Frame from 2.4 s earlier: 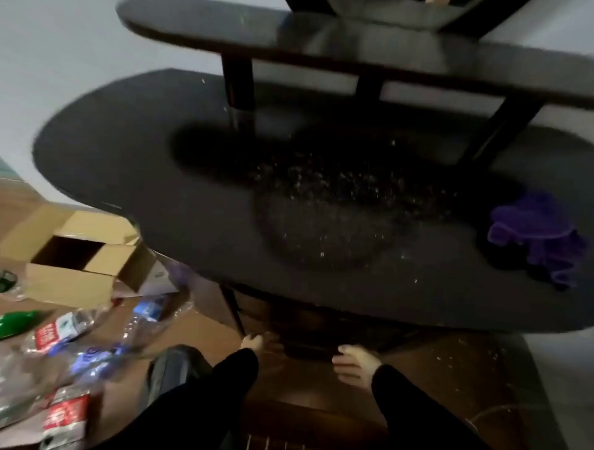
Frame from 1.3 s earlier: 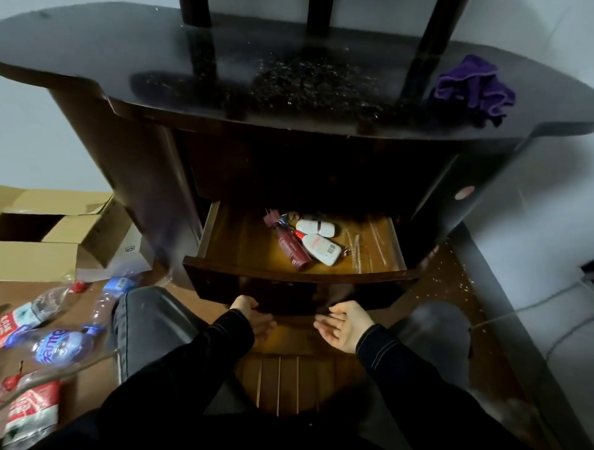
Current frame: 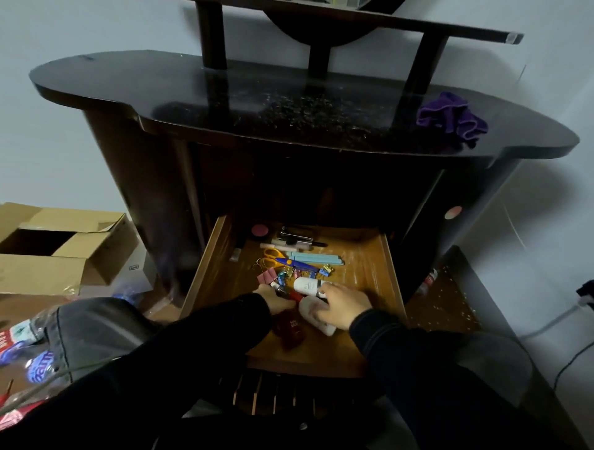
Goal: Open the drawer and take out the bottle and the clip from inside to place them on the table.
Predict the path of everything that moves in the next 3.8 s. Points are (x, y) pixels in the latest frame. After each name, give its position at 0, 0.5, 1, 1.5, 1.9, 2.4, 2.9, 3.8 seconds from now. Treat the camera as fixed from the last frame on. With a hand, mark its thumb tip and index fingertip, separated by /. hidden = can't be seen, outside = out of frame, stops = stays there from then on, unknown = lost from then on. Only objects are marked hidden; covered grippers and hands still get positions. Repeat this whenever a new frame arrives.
dark red pump bottle: (287, 325) (275, 275) (268, 266) (236, 231) (238, 64) (268, 61) (240, 54) (240, 60)
large pink binder clip: (267, 276) (268, 265) (270, 250) (271, 231) (264, 51) (265, 73) (266, 89) (266, 89)
white bottle with red cap: (316, 314) (312, 290) (302, 300) (326, 254) (319, 65) (289, 100) stops
small white bottle: (310, 287) (317, 299) (323, 311) (326, 217) (328, 103) (320, 100) (313, 98) (322, 103)
left hand: (296, 307)/(281, 298) (281, 291)/(272, 278) (272, 284)/(271, 274) (258, 246)/(262, 220) (263, 50)/(256, 39) (280, 66)/(269, 77) (253, 68)/(237, 57) (282, 288)/(285, 277)
right hand: (315, 306)/(322, 293) (314, 303)/(316, 285) (305, 311)/(305, 293) (313, 259)/(313, 240) (307, 48)/(311, 63) (304, 74)/(308, 88) (313, 94)/(314, 92) (346, 318)/(351, 314)

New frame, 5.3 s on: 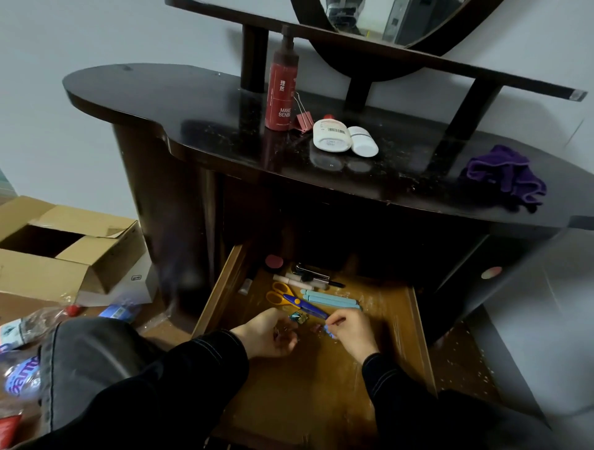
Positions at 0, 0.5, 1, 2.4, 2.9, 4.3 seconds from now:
bunch of colorful binder clips: (283, 334) (275, 323) (279, 331) (277, 325) (281, 329) (247, 113)
left hand: (291, 324)/(297, 329) (283, 308)/(285, 316) (288, 305)/(292, 318) (283, 309)/(286, 317) (286, 298)/(294, 310) (265, 115)/(251, 122)
right hand: (329, 328)/(325, 324) (315, 301)/(310, 296) (298, 320)/(295, 315) (305, 324)/(300, 315) (281, 316)/(281, 304) (282, 130)/(281, 132)

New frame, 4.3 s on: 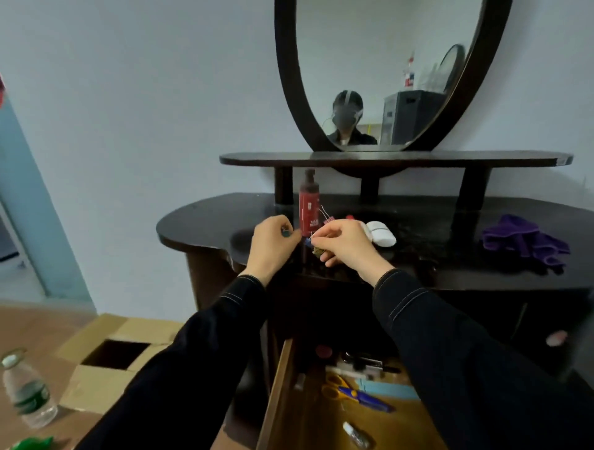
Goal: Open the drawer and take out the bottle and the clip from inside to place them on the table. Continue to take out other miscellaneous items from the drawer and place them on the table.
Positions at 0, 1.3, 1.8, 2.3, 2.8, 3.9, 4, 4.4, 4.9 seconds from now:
bunch of colorful binder clips: (287, 232) (282, 244) stops
teal binder clip: hidden hidden outside (351, 366) hidden (338, 256) (331, 256) hidden hidden
tiny clear bottle with white cap: (356, 435) hidden (350, 420) (330, 282) (310, 381) (295, 269) (298, 256) (336, 247) (402, 248)
left hand: (301, 231)/(291, 238) (348, 448)/(368, 426) (351, 421)/(346, 411) (331, 289)/(330, 283) (311, 384)/(310, 380) (298, 276)/(297, 270) (301, 261)/(299, 256) (344, 249)/(342, 233) (329, 248)/(341, 248)
right hand: (315, 240)/(314, 241) outside outside (362, 277)/(361, 277) outside/(334, 443) (338, 252)/(338, 248) (330, 251)/(332, 250) (349, 239)/(344, 238) (408, 253)/(409, 248)

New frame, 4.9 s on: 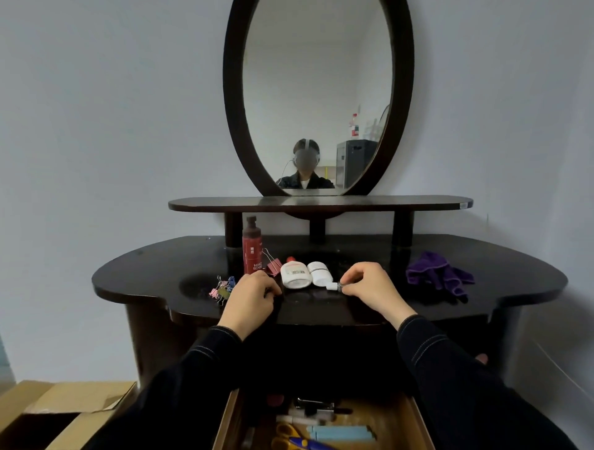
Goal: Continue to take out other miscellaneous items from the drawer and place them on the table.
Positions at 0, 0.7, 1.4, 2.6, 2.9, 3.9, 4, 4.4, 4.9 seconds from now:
orange and blue scissors: (299, 441) (305, 440) (305, 434) (323, 449) (321, 422) (357, 246) (362, 261) (341, 276) (342, 273)
pale cosmetic pens: (297, 419) (297, 419) (293, 423) (312, 435) (319, 439) (342, 273) (355, 278) (361, 280) (361, 280)
light blue sticks and black brush: (340, 432) (332, 429) (336, 410) outside (383, 413) (380, 265) (379, 267) (374, 280) (371, 278)
left hand: (269, 291)/(281, 290) (282, 442)/(297, 421) (291, 449)/(285, 433) (302, 446)/(305, 420) outside/(320, 444) (361, 265)/(350, 262) (364, 271)/(354, 273) (348, 256)/(343, 249) (317, 333)/(330, 337)
right hand: (341, 291)/(341, 287) (342, 432)/(335, 409) (334, 419)/(338, 410) (349, 445)/outside (371, 423)/(376, 436) (376, 269)/(389, 265) (377, 266)/(391, 263) (375, 267)/(374, 264) (390, 326)/(381, 328)

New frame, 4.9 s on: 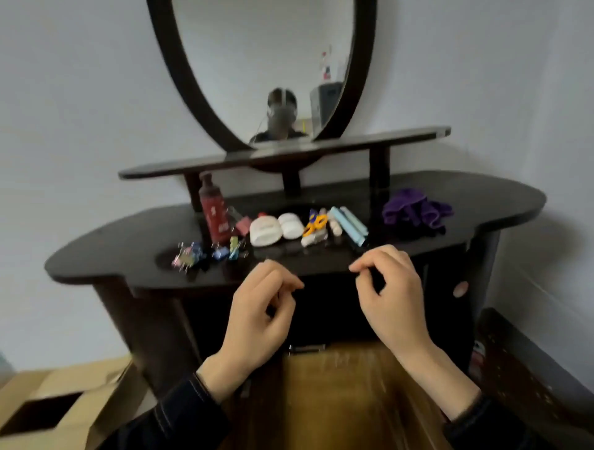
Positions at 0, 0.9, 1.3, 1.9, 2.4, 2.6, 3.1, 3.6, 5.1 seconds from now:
black and silver stapler: (307, 349) (293, 358) (263, 400) (261, 403) (262, 407) (266, 401) (288, 285) (293, 233) (305, 231)
round pink compact: (266, 352) (266, 352) (266, 352) (275, 358) (277, 374) (304, 379) (380, 260) (379, 211) (381, 218)
small clear tube with black cap: (244, 389) (244, 389) (244, 389) (244, 389) (256, 380) (277, 378) (335, 247) (360, 216) (356, 212)
left hand: (284, 286)/(298, 288) (270, 387)/(271, 390) (263, 393)/(266, 395) (266, 401)/(268, 403) (268, 407)/(274, 408) (274, 398)/(277, 401) (299, 302)/(293, 298) (294, 241)/(285, 229) (310, 238)/(301, 221)
right hand: (364, 268)/(354, 271) (296, 371)/(308, 373) (274, 361)/(273, 359) (267, 372)/(268, 356) (268, 379)/(267, 368) (287, 387)/(290, 384) (353, 268)/(355, 265) (363, 209)/(372, 202) (418, 194)/(420, 188)

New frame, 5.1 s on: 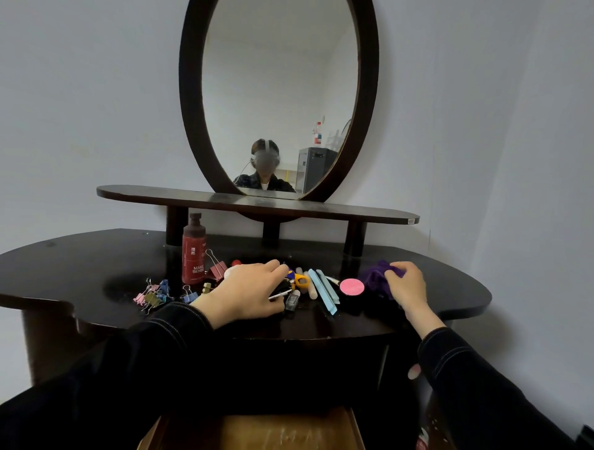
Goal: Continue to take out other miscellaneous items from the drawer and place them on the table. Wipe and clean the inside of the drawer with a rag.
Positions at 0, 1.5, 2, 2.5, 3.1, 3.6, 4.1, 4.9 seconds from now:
black and silver stapler: (281, 289) (269, 294) (269, 294) (269, 294) (269, 294) (269, 294) hidden hidden
purple rag: (381, 277) outside (197, 447) outside outside outside outside outside
left hand: (286, 299)/(280, 279) outside/(143, 423) outside/(145, 424) outside/(146, 423) outside/(146, 424) outside/(145, 429) stops
right hand: (388, 272)/(390, 266) outside (197, 447)/(191, 417) outside outside/(176, 446) outside outside (183, 430)/(187, 418)

